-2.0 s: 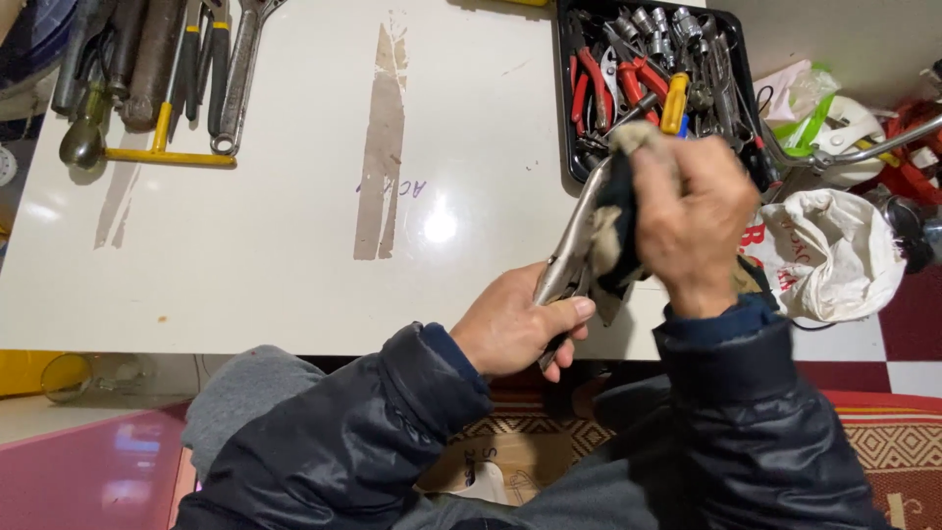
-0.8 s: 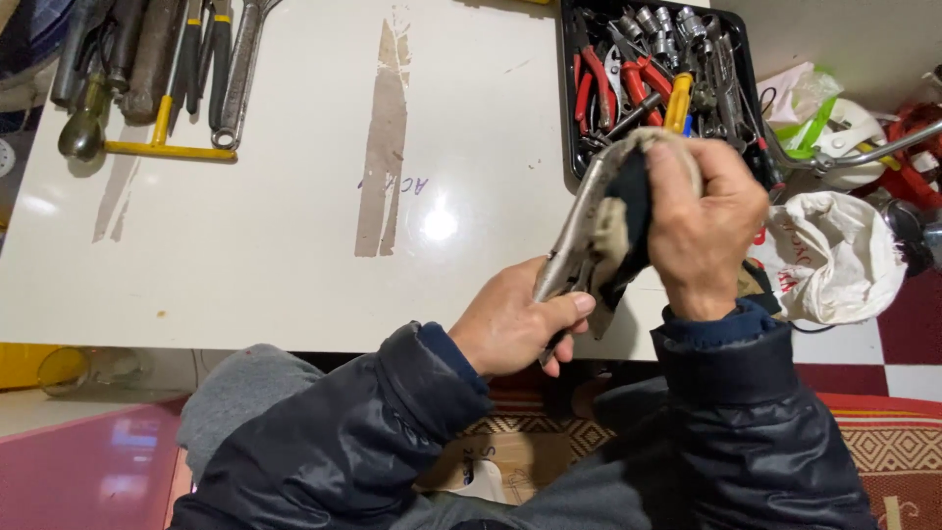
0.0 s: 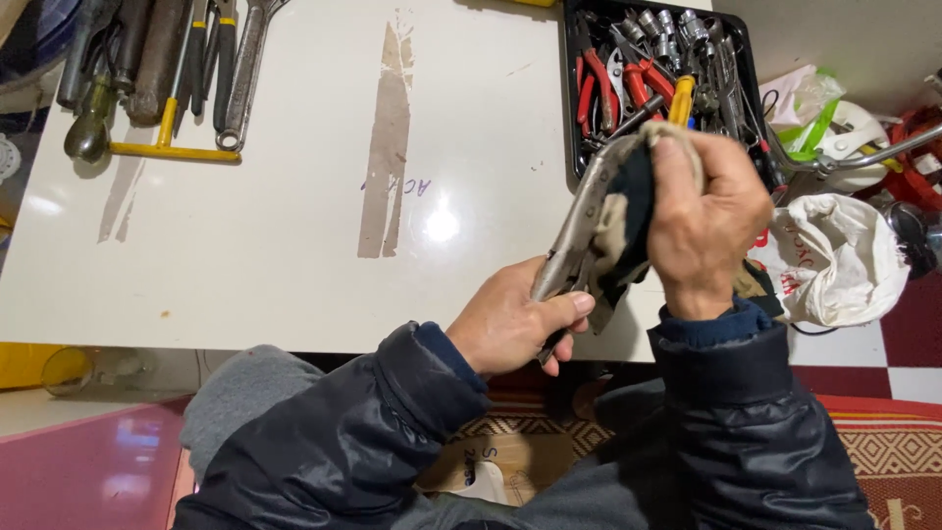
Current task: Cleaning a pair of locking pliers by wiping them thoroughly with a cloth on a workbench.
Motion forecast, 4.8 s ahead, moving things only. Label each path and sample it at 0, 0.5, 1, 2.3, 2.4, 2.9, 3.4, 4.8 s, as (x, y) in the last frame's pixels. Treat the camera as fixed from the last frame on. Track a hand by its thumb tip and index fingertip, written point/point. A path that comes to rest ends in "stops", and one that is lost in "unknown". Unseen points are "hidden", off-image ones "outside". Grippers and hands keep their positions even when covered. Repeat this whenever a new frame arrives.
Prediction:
silver locking pliers: (574, 244) (573, 237) (583, 254) (588, 248) (593, 246) (588, 246) (594, 253) (586, 241)
black and beige striped cloth: (627, 206) (677, 196) (648, 194) (653, 201) (659, 206) (654, 208) (668, 208) (636, 247)
left hand: (590, 294)/(580, 308) (588, 289)/(580, 291) (598, 312)/(590, 315) (607, 303)/(594, 318) (612, 299)/(602, 318) (606, 302)/(594, 320) (605, 317)/(595, 332) (601, 298)/(594, 295)
right hand: (660, 136)/(651, 129) (768, 125)/(754, 110) (665, 150)/(657, 152) (662, 154)/(673, 189) (681, 148)/(674, 174) (638, 186)/(662, 138) (683, 155)/(683, 131) (645, 171)/(653, 154)

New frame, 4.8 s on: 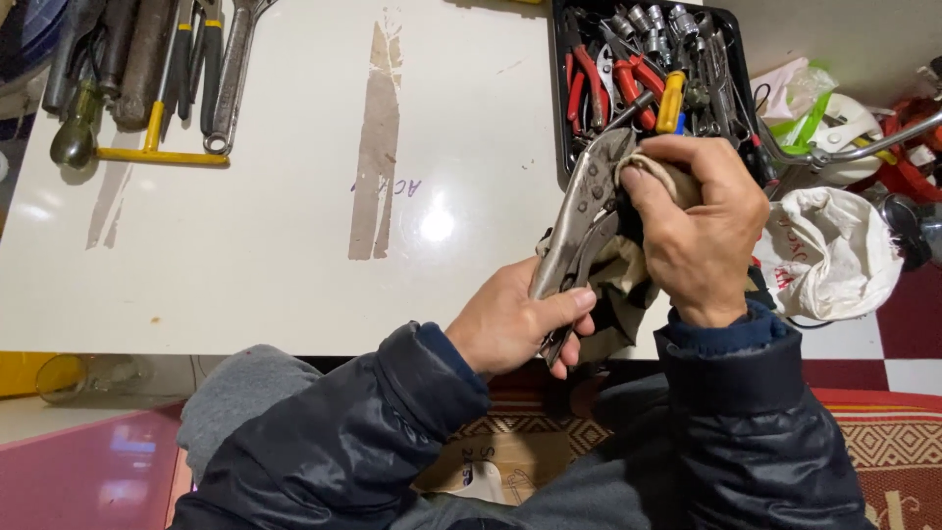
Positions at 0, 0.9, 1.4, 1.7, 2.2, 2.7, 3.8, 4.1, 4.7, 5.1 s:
silver locking pliers: (577, 238) (568, 238) (571, 236) (566, 238) (571, 240) (588, 268) (546, 208) (532, 195) stops
black and beige striped cloth: (627, 243) (602, 249) (600, 246) (597, 238) (635, 201) (637, 224) (615, 200) (591, 208) (622, 238) (606, 223)
left hand: (592, 295)/(586, 292) (577, 300)/(566, 304) (574, 295)/(563, 310) (570, 290)/(560, 302) (586, 299)/(575, 308) (591, 331)/(578, 334) (566, 268)/(570, 259) (567, 249)/(572, 267) (561, 242)/(560, 253) (562, 246)/(558, 253)
right hand: (634, 166)/(642, 150) (620, 181)/(616, 187) (620, 185)/(618, 177) (625, 172)/(627, 163) (671, 151)/(671, 136) (638, 148)/(640, 133) (646, 179)/(618, 138) (588, 233)/(582, 161) (610, 221)/(647, 149) (649, 220)/(634, 149)

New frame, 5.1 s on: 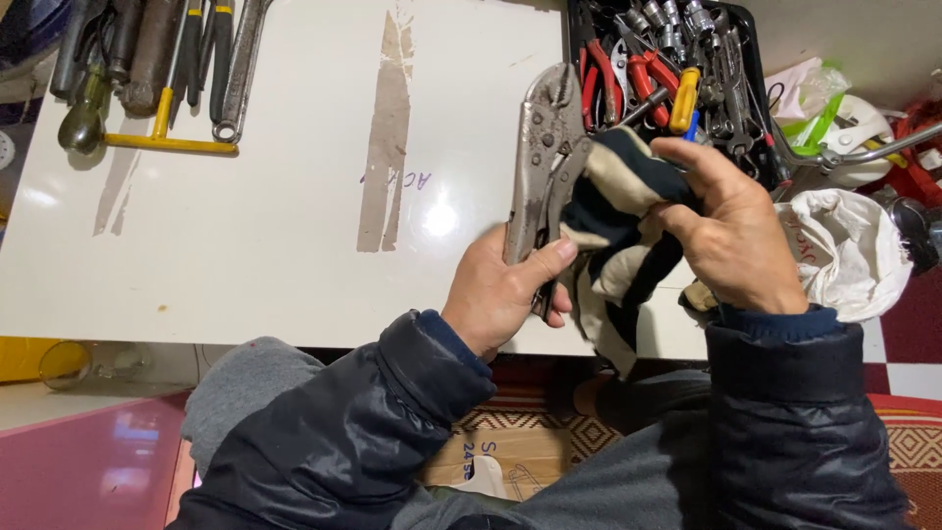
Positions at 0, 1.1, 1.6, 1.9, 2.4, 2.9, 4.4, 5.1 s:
silver locking pliers: (542, 184) (476, 152) (542, 191) (556, 217) (563, 210) (508, 170) (512, 167) (527, 177)
black and beige striped cloth: (618, 221) (590, 235) (658, 166) (597, 193) (689, 143) (604, 190) (590, 213) (609, 201)
left hand: (575, 243)/(569, 249) (551, 226)/(523, 212) (584, 254)/(572, 249) (601, 286)/(574, 294) (593, 287)/(577, 292) (559, 219)/(555, 225) (577, 239)/(557, 235) (581, 262)/(559, 247)
right hand: (663, 219)/(649, 146) (646, 198)/(621, 176) (699, 149)/(667, 140) (616, 200)/(604, 166) (722, 114)/(668, 95) (647, 238)/(576, 115) (614, 250)/(616, 135) (657, 175)/(642, 174)

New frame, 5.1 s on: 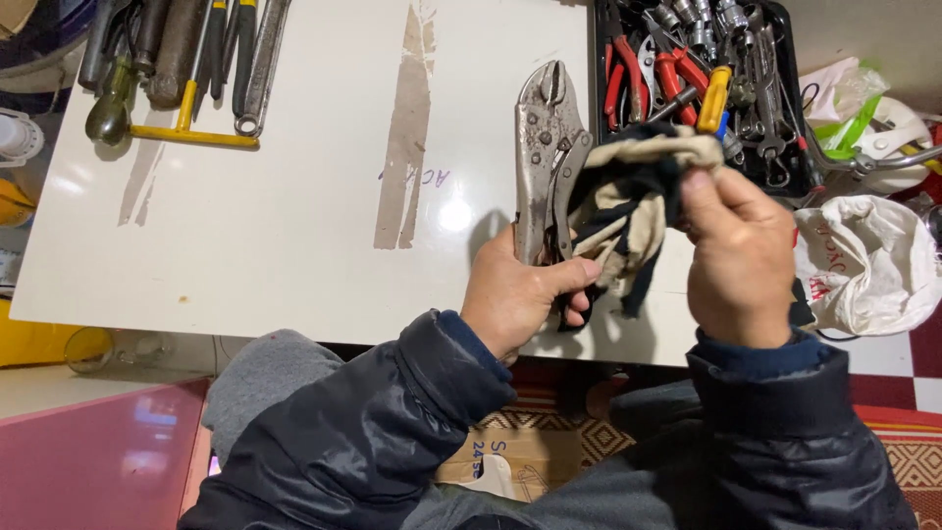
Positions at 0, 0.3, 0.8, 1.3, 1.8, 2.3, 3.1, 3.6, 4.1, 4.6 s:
silver locking pliers: (546, 177) (498, 143) (496, 148) (479, 131) (494, 135) (515, 148) (503, 131) (476, 112) (506, 127) (593, 247)
black and beige striped cloth: (630, 203) (615, 202) (623, 226) (580, 218) (632, 218) (616, 234) (635, 218) (627, 224) (642, 212) (667, 197)
left hand: (599, 265)/(576, 249) (576, 210)/(568, 199) (567, 221)/(546, 226) (563, 206)/(544, 199) (567, 207)/(551, 212) (575, 236)/(563, 198) (566, 220)/(543, 204) (545, 203)/(523, 185) (561, 219)/(540, 213) (623, 324)/(602, 316)
right hand: (682, 177)/(666, 176) (675, 188)/(639, 157) (693, 174)/(697, 170) (558, 257)/(587, 159) (642, 204)/(654, 170) (670, 211)/(638, 184) (677, 194)/(683, 169) (675, 177)/(599, 177) (744, 134)/(548, 168) (642, 196)/(673, 117)

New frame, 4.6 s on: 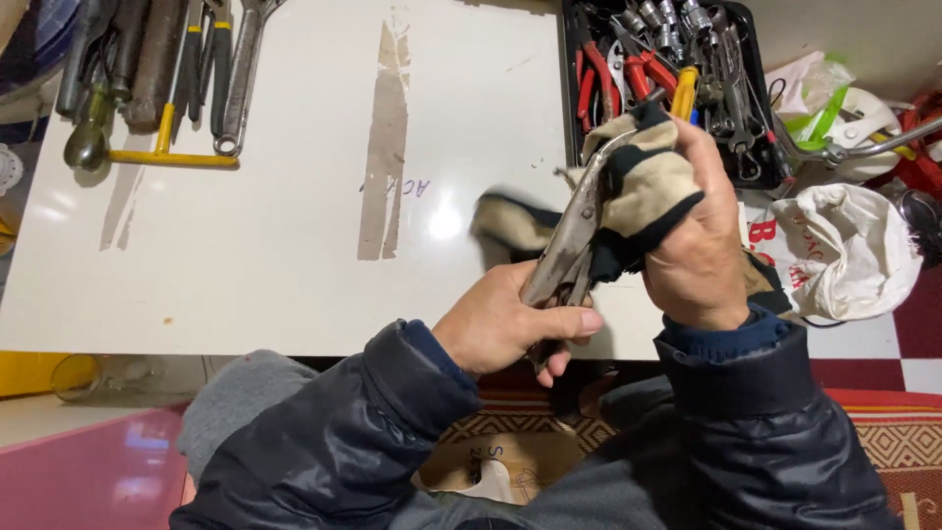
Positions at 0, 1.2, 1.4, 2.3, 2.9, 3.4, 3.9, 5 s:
silver locking pliers: (570, 247) (580, 257) (589, 237) (593, 254) (587, 254) (581, 261) (568, 252) (586, 258)
black and beige striped cloth: (636, 194) (653, 189) (702, 172) (651, 174) (643, 177) (638, 205) (637, 204) (640, 180)
left hand: (603, 320)/(583, 314) (595, 334)/(575, 324) (594, 319)/(583, 315) (599, 335)/(572, 327) (594, 335)/(569, 329) (597, 336)/(570, 330) (598, 325)/(584, 321) (600, 336)/(577, 326)
right hand: (612, 195)/(636, 118) (653, 167)/(640, 138) (661, 177)/(645, 136) (640, 157)/(635, 136) (639, 162)/(633, 134) (623, 195)/(614, 163) (637, 220)/(613, 176) (642, 167)/(636, 144)

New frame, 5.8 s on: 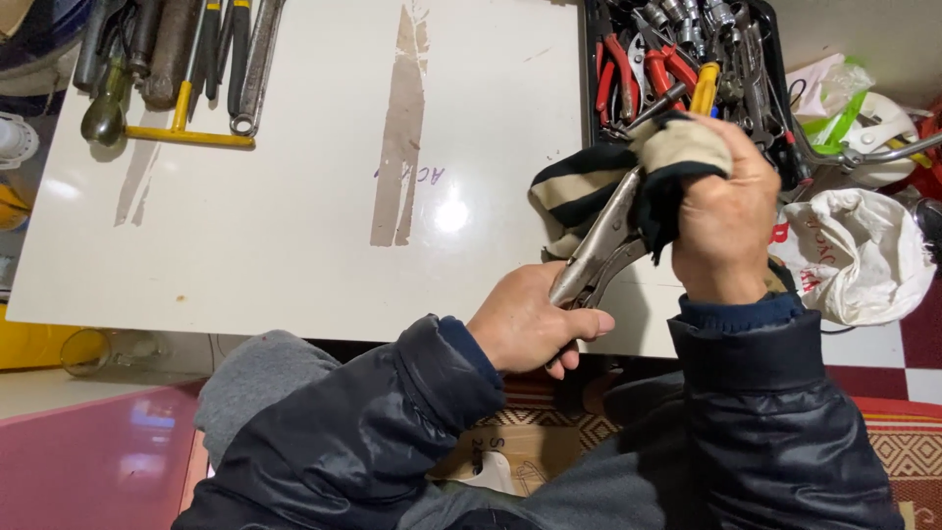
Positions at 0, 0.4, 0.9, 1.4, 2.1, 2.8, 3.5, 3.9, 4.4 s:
silver locking pliers: (602, 247) (563, 278) (581, 257) (580, 265) (589, 264) (578, 272) (567, 248) (560, 241) (568, 241)
black and beige striped cloth: (662, 174) (593, 193) (608, 185) (611, 209) (635, 195) (593, 189) (606, 194) stops
left hand: (609, 323)/(588, 315) (593, 303)/(605, 284) (599, 320)/(581, 301) (591, 320)/(583, 301) (588, 328)/(581, 324) (594, 321)/(586, 314) (605, 315)/(584, 297) (607, 302)/(588, 288) (606, 303)/(591, 291)
right hand: (659, 149)/(672, 113) (578, 221)/(574, 190) (617, 179)/(589, 148) (593, 195)/(589, 179) (636, 148)/(621, 128) (600, 201)/(609, 161) (609, 187)/(618, 150) (589, 228)/(598, 177) (601, 169)/(624, 102)

